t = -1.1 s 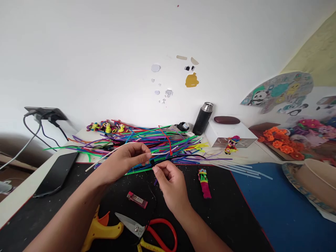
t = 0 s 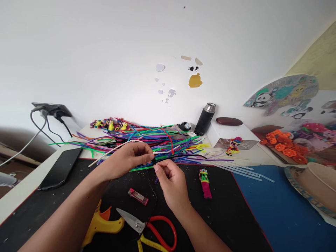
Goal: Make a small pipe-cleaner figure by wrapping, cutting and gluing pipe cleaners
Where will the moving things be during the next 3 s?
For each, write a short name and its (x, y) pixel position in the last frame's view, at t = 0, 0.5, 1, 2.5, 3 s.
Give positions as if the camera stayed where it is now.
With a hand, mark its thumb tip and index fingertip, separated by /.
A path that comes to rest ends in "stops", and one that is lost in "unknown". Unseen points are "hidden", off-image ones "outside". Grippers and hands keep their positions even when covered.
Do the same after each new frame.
left hand: (156, 157)/(151, 161) (157, 156)/(152, 159) (158, 151)/(151, 158) stops

